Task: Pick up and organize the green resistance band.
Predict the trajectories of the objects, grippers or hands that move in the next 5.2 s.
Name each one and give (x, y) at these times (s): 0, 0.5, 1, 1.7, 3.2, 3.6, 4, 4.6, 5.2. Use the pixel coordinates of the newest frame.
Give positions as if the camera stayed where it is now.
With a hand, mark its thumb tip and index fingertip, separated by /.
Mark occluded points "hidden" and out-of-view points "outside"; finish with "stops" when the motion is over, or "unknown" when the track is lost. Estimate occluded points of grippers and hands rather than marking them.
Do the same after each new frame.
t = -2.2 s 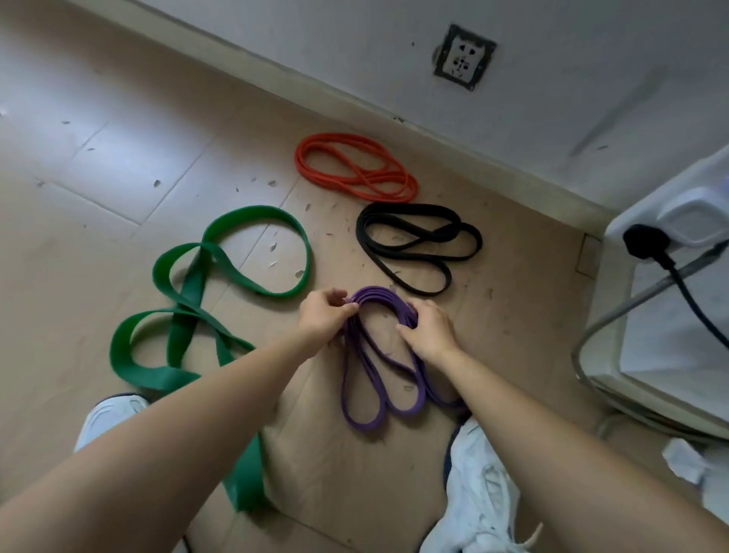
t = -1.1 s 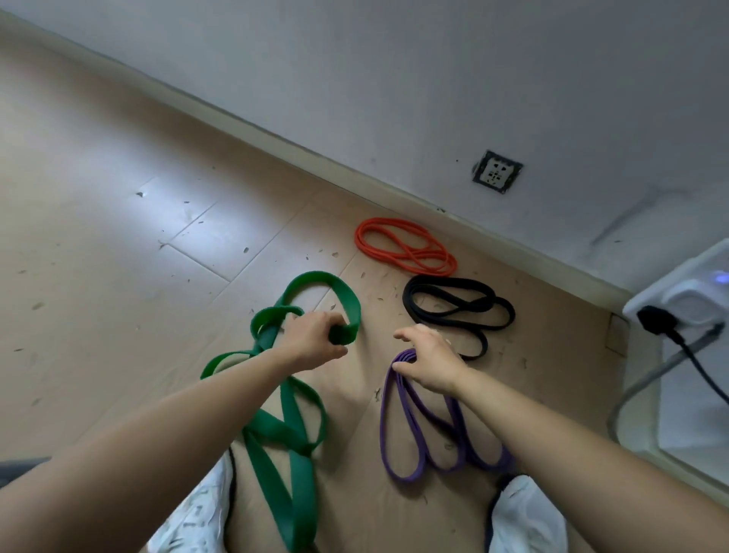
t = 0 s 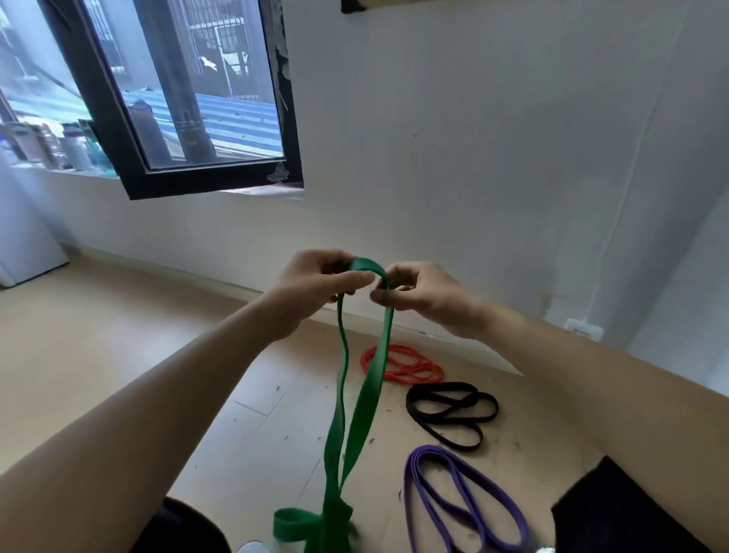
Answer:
green resistance band: (347, 416) (360, 387) (352, 377) (356, 364) (398, 390) (401, 411) (370, 395) (378, 392) (364, 351)
left hand: (372, 277)/(370, 271) (367, 238)/(356, 245) (346, 248)/(348, 239) (338, 242)/(340, 240) (343, 279)/(320, 249) (372, 338)/(376, 295) (356, 314)/(356, 296) (360, 319)/(355, 302) (321, 236)/(321, 224)
right hand: (370, 299)/(372, 292) (347, 313)/(350, 290) (364, 296)/(355, 288) (363, 280)/(350, 281) (379, 290)/(368, 286) (378, 317)/(372, 304) (361, 347)/(357, 321) (363, 321)/(361, 303) (361, 323)/(356, 307)

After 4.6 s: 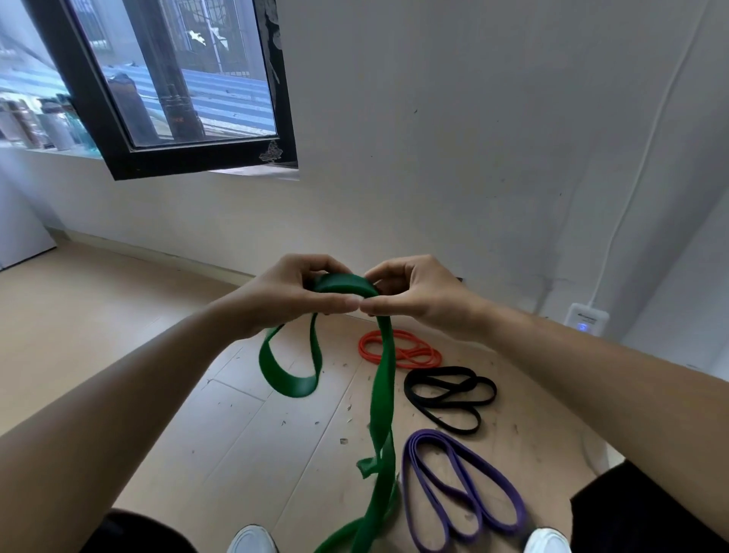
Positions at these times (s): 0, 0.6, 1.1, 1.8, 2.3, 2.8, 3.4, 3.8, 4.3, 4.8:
green resistance band: (379, 382) (364, 339) (379, 349) (332, 285) (314, 285) (351, 334) (344, 318) (337, 335) (319, 314) (314, 354)
left hand: (359, 306)/(354, 287) (317, 215)/(317, 203) (339, 291)/(336, 283) (283, 157)/(285, 172) (255, 193)/(261, 204) (348, 256)/(338, 253) (346, 254)/(340, 248) (321, 216)/(319, 217) (289, 202)/(293, 203) (258, 237)/(249, 241)
right hand: (363, 307)/(360, 288) (360, 309)/(355, 292) (368, 293)/(356, 273) (316, 309)/(329, 289) (354, 249)/(354, 233) (349, 265)/(342, 240) (363, 260)/(354, 238) (372, 344)/(358, 323) (392, 419)/(387, 410) (416, 406)/(408, 411)

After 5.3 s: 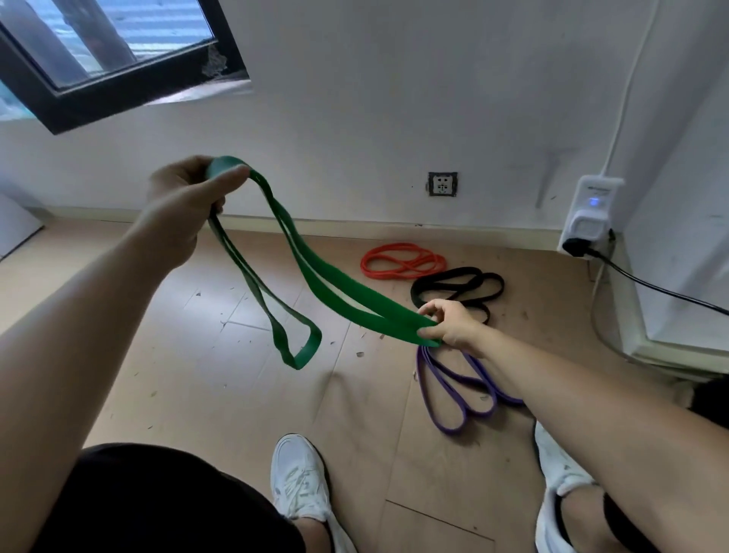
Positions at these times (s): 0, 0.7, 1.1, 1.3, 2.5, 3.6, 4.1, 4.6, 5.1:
green resistance band: (310, 268) (299, 272) (302, 262) (307, 256) (313, 261) (338, 271) (336, 279) (334, 280) (317, 281)
left hand: (247, 169)/(239, 170) (292, 203)/(285, 181) (272, 196)/(275, 162) (266, 176)/(269, 136) (148, 187)/(150, 152) (325, 262)/(325, 222) (314, 248)/(315, 228) (327, 268)/(315, 253) (304, 250)/(303, 239)
right hand: (421, 340)/(420, 320) (342, 249)/(335, 224) (297, 193)/(293, 182) (298, 208)/(297, 191) (318, 278)/(296, 232) (332, 246)/(318, 205) (335, 266)/(325, 245) (326, 265)/(314, 228) (345, 253)/(324, 231)

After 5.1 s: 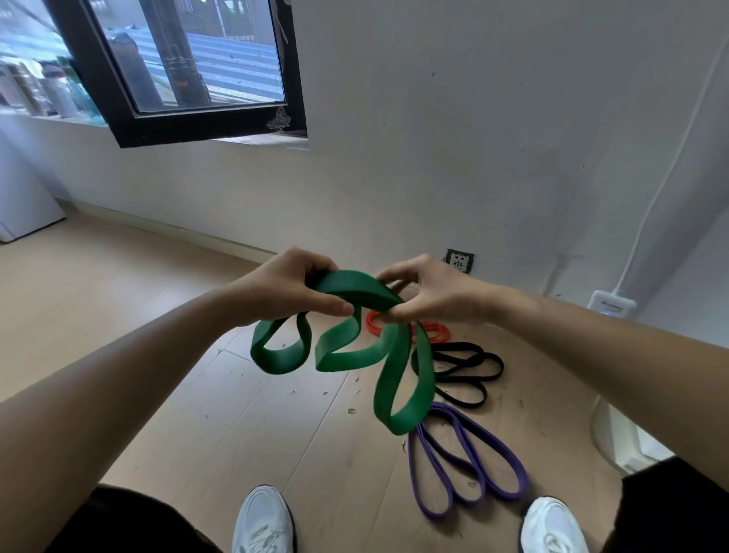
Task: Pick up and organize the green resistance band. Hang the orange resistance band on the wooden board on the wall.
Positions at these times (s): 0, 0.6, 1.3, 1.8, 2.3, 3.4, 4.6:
green resistance band: (353, 336) (356, 338) (359, 320) (385, 352) (362, 384) (361, 411) (360, 401)
orange resistance band: (419, 331) (419, 331) (419, 331) (419, 331) (419, 331) (419, 331) (395, 295)
left hand: (354, 308)/(348, 295) (360, 302)/(357, 288) (350, 313)/(348, 293) (371, 328)/(371, 309) (349, 333)/(351, 324) (355, 370)/(350, 359) (380, 316)/(378, 317)
right hand: (382, 315)/(366, 291) (379, 315)/(354, 295) (372, 288)/(372, 281) (378, 327)/(372, 292) (368, 364)/(367, 354) (389, 385)/(394, 367) (410, 323)/(417, 303)

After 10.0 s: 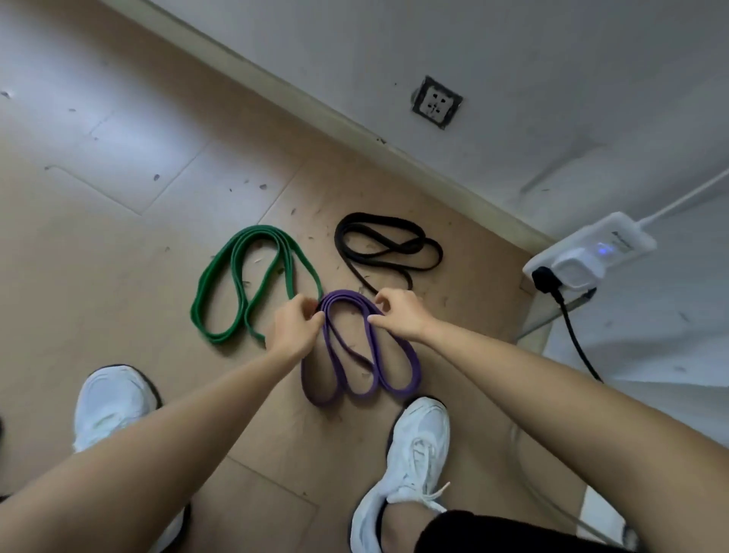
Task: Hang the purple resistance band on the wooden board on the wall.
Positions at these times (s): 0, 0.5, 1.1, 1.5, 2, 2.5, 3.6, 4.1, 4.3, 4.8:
purple resistance band: (360, 348) (359, 340) (357, 342) (381, 289) hidden hidden hidden hidden hidden hidden
left hand: (323, 312)/(316, 306) (348, 338)/(309, 317) (331, 347)/(320, 321) (343, 277)/(327, 239) outside unknown
right hand: (366, 319)/(376, 307) (367, 346)/(383, 318) (377, 347)/(379, 329) (404, 291)/(413, 259) (722, 38)/outside unknown

